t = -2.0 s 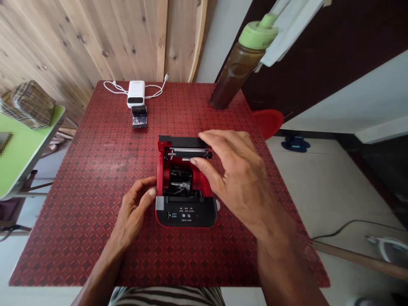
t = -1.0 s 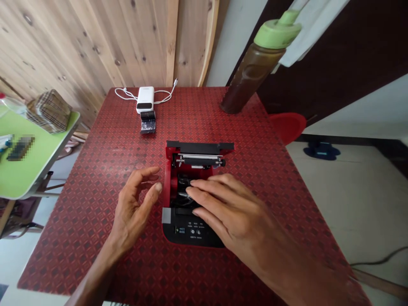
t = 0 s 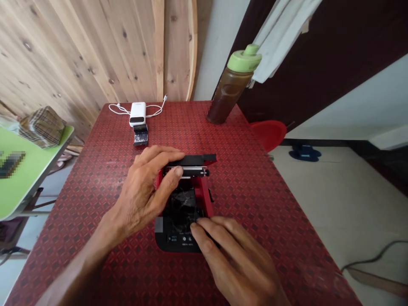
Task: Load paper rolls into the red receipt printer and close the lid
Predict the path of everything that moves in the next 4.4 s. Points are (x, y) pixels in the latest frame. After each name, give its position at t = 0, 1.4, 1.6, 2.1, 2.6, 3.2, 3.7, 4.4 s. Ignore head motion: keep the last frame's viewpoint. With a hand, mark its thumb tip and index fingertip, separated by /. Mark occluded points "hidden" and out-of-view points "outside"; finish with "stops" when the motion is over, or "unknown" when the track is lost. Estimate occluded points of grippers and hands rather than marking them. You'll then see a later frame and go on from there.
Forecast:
black paper roll with white end: (183, 199) hidden hidden hidden (183, 195) (178, 198) (178, 193) (227, 179)
left hand: (181, 167)/(188, 159) (151, 212)/(140, 179) (161, 214)/(154, 188) (161, 213)/(157, 190) (161, 214)/(159, 190) (158, 214)/(158, 193) stops
right hand: (211, 238)/(189, 228) (211, 242)/(218, 214) (208, 246)/(224, 216) (205, 246)/(224, 214) (214, 239)/(221, 213) (177, 187)/(171, 188) (181, 189)/(172, 186) (223, 183)/(227, 175)

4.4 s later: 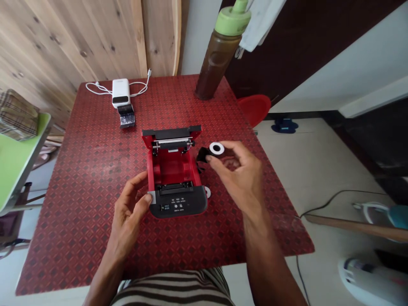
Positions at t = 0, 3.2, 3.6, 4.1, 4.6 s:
black paper roll with white end: (213, 152) (202, 162) stops
dark paper roll with white end: (207, 193) (207, 193) (212, 196) (214, 214) (169, 172)

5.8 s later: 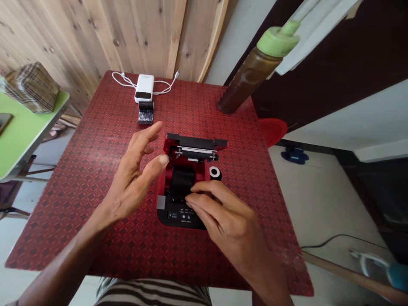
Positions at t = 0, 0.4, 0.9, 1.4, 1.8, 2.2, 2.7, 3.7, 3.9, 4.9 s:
dark paper roll with white end: (182, 180) hidden hidden hidden hidden hidden (184, 180) (178, 178) (179, 173) (213, 219)
left hand: (168, 157)/(166, 129) (166, 180)/(177, 176) (173, 216)/(174, 195) (164, 206)/(166, 184) (161, 196)/(161, 171) (162, 193)/(162, 168) (161, 193)/(162, 167) (158, 193)/(161, 170) stops
right hand: (194, 197)/(184, 201) (195, 207)/(186, 203) (193, 203)/(188, 202) (209, 224)/(208, 213) (215, 231)/(218, 210) (198, 227)/(208, 204) (198, 226)/(208, 203) (182, 167)/(173, 168) (181, 170)/(175, 170) (213, 222)/(207, 209)

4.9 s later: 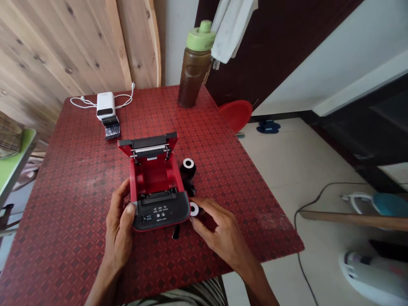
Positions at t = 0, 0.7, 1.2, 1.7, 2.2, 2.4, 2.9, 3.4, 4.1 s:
black paper roll with white end: (188, 167) (187, 167) (209, 173) (154, 180) (153, 179) (150, 179) (152, 180) (152, 192) hidden
left hand: (131, 200)/(131, 180) (132, 200)/(133, 179) (132, 201)/(132, 180) (133, 201)/(134, 180) (133, 201)/(133, 180) (133, 201)/(133, 181) (119, 193)/(123, 177) (123, 163)/(129, 166) (138, 188)/(132, 169)
right hand: (196, 213)/(187, 203) (187, 171)/(184, 163) (202, 182)/(195, 158) (160, 177)/(154, 179) (160, 175)/(148, 178) (158, 189)/(148, 196) (157, 187)/(155, 200) (169, 196)/(157, 196) (170, 202)/(159, 199)

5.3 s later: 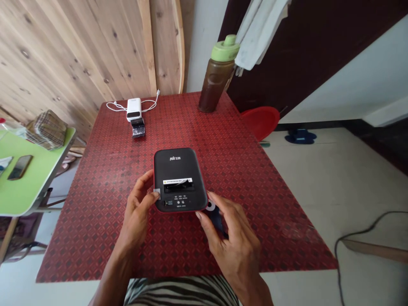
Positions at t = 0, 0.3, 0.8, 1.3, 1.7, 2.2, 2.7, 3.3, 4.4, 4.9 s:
black paper roll with white end: hidden hidden (175, 176) (172, 177) (172, 174) (171, 173) (222, 149) (202, 163) stops
dark paper roll with white end: (212, 208) (212, 208) (212, 208) (212, 208) (212, 208) (212, 208) (212, 208) (212, 208) (236, 199) (173, 175)
right hand: (202, 211)/(206, 195) (203, 210)/(206, 196) (205, 211)/(207, 198) (182, 177)/(176, 181) (175, 166)/(166, 165) (176, 172)/(169, 168) (218, 153)/(221, 148) (211, 176)/(208, 163) (226, 202)/(221, 190) (180, 173)/(173, 177)

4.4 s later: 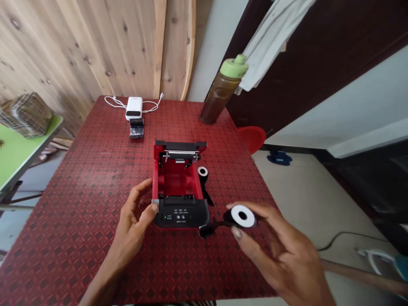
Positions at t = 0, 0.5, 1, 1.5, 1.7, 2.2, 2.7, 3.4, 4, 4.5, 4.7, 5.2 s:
dark paper roll with white end: (241, 218) (171, 182) (172, 183) (173, 184) (175, 187) hidden hidden hidden hidden (176, 176) stops
left hand: (158, 197)/(155, 181) (157, 198)/(155, 181) (156, 199)/(154, 181) (154, 193)/(152, 177) (151, 167)/(147, 148) (160, 183)/(153, 174) (161, 187)/(156, 169) (156, 197)/(153, 178) stops
right hand: (229, 220)/(225, 207) (178, 181)/(170, 184) (183, 182)/(164, 182) (175, 190)/(174, 199) (183, 196)/(180, 205) (191, 209)/(184, 215) (188, 208)/(187, 193) (205, 223)/(216, 201) (195, 225)/(206, 205) (205, 225)/(208, 206) (217, 200)/(208, 190) (195, 169)/(185, 172)

